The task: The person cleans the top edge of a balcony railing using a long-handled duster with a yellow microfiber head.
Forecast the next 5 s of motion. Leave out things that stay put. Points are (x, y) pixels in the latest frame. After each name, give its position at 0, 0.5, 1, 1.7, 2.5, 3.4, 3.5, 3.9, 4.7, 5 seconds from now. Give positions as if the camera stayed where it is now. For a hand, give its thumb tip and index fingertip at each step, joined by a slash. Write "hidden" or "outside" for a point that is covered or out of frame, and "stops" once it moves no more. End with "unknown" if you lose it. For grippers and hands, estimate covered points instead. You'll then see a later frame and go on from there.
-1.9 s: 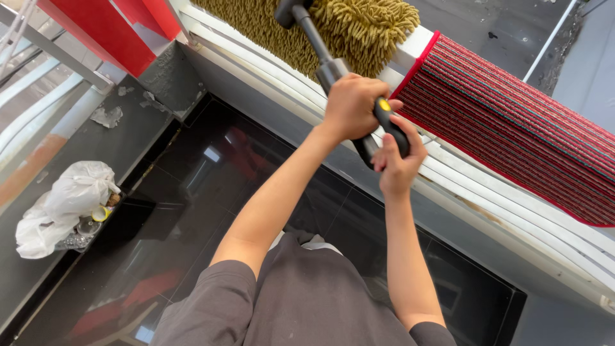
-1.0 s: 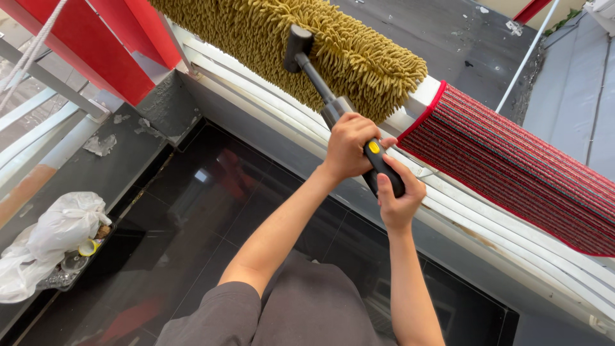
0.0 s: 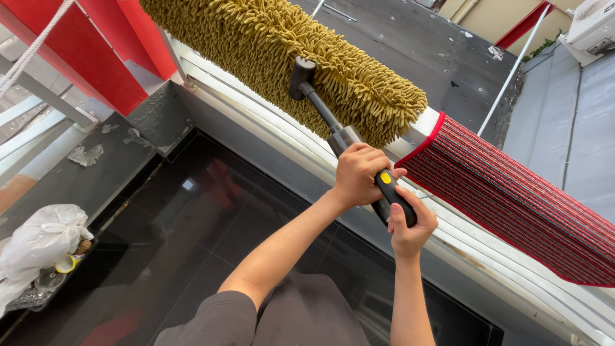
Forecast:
black handheld vacuum cleaner: (347, 143) (334, 135) (334, 137) (332, 138) (334, 148) (343, 144) (342, 144) (336, 139) (355, 151) (350, 144)
left hand: (405, 172)/(385, 174) (389, 160)/(370, 161) (389, 164)/(367, 166) (383, 161)/(366, 163) (387, 170)/(377, 172) (387, 173)/(371, 176) (388, 173)/(371, 175) (384, 163)/(371, 166) (413, 176)/(394, 177) (403, 166)/(387, 169)
right hand: (395, 202)/(396, 190) (378, 191)/(382, 178) (377, 191)/(380, 179) (376, 189)/(377, 177) (394, 195)/(392, 185) (370, 211)/(377, 200) (370, 210)/(377, 198) (375, 197)/(383, 184) (411, 205)/(411, 194) (404, 193)/(402, 186)

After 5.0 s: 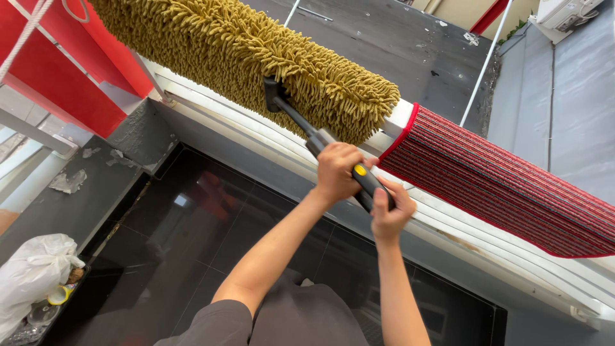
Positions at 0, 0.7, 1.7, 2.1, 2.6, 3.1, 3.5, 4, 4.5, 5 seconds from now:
black handheld vacuum cleaner: (322, 144) (323, 151) (299, 143) (328, 162) (332, 154) (307, 144) (343, 164) (320, 148) (338, 155) (366, 170)
left hand: (375, 161)/(360, 166) (376, 168)/(360, 174) (345, 149)/(333, 155) (380, 181)/(363, 184) (384, 169)/(368, 174) (351, 154)/(340, 159) (396, 183)/(380, 186) (370, 159)/(356, 167) (389, 171)/(376, 176) (421, 194)/(406, 200)
right hand: (380, 188)/(378, 180) (379, 197)/(378, 188) (348, 175)/(349, 167) (382, 205)/(378, 197) (388, 194)/(386, 187) (357, 182)/(357, 174) (401, 210)/(398, 201) (377, 188)/(375, 180) (399, 200)/(395, 193) (436, 229)/(427, 218)

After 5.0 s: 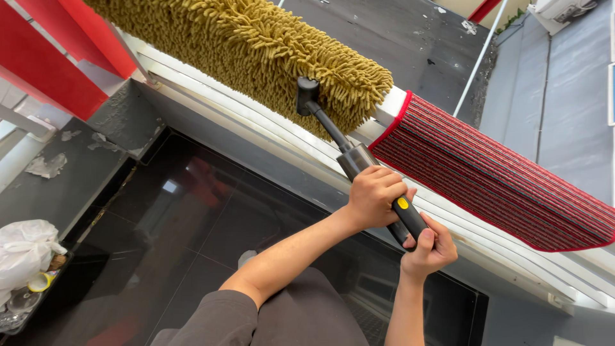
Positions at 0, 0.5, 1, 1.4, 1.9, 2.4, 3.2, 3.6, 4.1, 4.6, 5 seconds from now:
black handheld vacuum cleaner: (358, 163) (340, 147) (344, 158) (348, 161) (325, 147) (339, 163) (363, 177) (359, 169) (344, 169) (393, 200) (381, 194)
left hand: (413, 190)/(398, 195) (392, 166)/(380, 171) (394, 179)/(382, 184) (400, 181)/(388, 186) (371, 160)/(360, 166) (384, 186)/(373, 189) (416, 198)/(405, 202) (415, 184)/(403, 190) (396, 182)/(384, 187) (447, 230)/(439, 231) (438, 217)/(427, 220)
right hand: (428, 225)/(419, 215) (406, 197)/(399, 190) (407, 209)/(400, 202) (413, 210)/(408, 203) (383, 189)/(378, 185) (400, 215)/(390, 224) (431, 221)/(423, 237) (421, 210)/(419, 223) (396, 212)/(391, 218) (458, 259)/(448, 268) (443, 244)/(435, 255)

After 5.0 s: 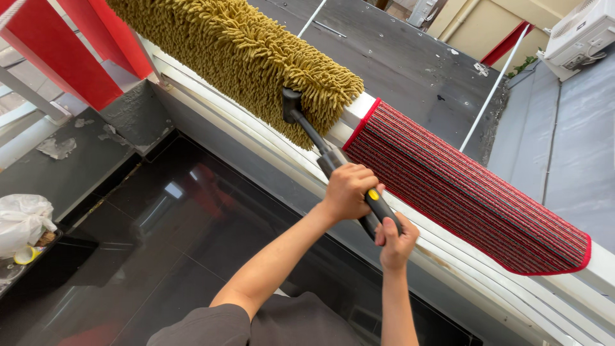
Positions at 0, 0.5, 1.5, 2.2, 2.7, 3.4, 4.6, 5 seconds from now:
black handheld vacuum cleaner: (333, 163) (344, 171) (369, 194) (358, 191) (328, 172) (320, 175) (334, 188) (305, 168)
left hand: (381, 186)/(372, 189) (392, 192)/(381, 196) (420, 216)/(408, 219) (405, 212)/(393, 215) (367, 183)/(358, 184) (345, 193)/(312, 169) (359, 204)/(315, 181) (328, 184)/(290, 164)
right hand: (389, 217)/(383, 230) (398, 220)/(394, 235) (425, 243)/(423, 259) (410, 238)/(408, 253) (370, 206)/(371, 222) (359, 208)/(360, 227) (354, 226)/(357, 216) (322, 203)/(328, 195)

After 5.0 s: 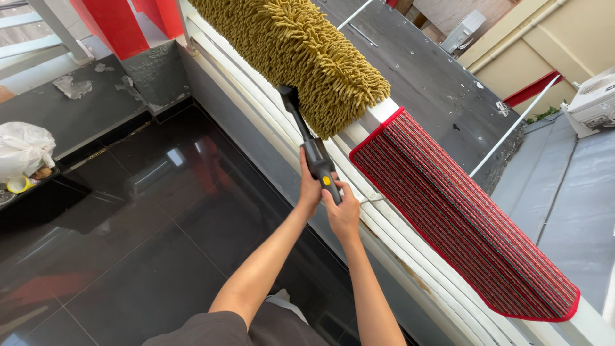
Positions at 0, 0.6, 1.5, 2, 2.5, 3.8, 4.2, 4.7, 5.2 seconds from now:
black handheld vacuum cleaner: (316, 155) (319, 159) (325, 164) (332, 170) (348, 194) (270, 84) (278, 89) (294, 124) (311, 160)
left hand: (336, 176)/(302, 148) (337, 182)/(305, 153) (343, 184)/(309, 154) (354, 193)/(315, 158) (371, 221)/(329, 182) (295, 109)/(257, 72) (301, 116)/(263, 79) (317, 150)/(278, 110) (335, 187)/(295, 145)
right hand: (326, 192)/(333, 186) (325, 195)/(332, 190) (336, 200)/(342, 195) (346, 212)/(351, 205) (363, 243)/(368, 233) (282, 120)/(287, 117) (290, 127)/(295, 124) (307, 164)/(311, 159) (325, 204)/(328, 197)

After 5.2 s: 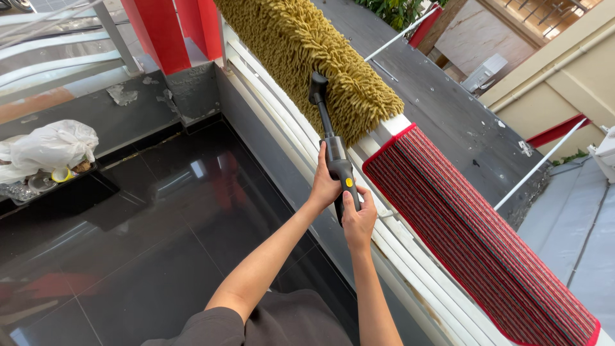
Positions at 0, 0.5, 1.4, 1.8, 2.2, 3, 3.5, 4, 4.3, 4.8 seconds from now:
black handheld vacuum cleaner: (335, 154) (341, 168) (313, 99) (305, 87) (311, 101) (344, 168) (342, 170) (321, 125) (310, 102) (299, 91)
left hand: (356, 181)/(321, 142) (359, 193)/(325, 152) (330, 123)/(300, 90) (319, 109)/(292, 78) (326, 127)/(299, 94) (359, 192)/(329, 154) (359, 193)/(329, 156) (337, 148)/(308, 115) (324, 126)/(297, 95) (313, 115)/(288, 86)
right hand: (347, 192)/(349, 188) (351, 207)/(354, 203) (321, 128)/(325, 128) (311, 111)/(315, 113) (317, 130)/(321, 130) (350, 202)/(351, 200) (349, 204)/(351, 201) (328, 154)/(330, 154) (316, 129)/(319, 130) (302, 114)/(306, 116)

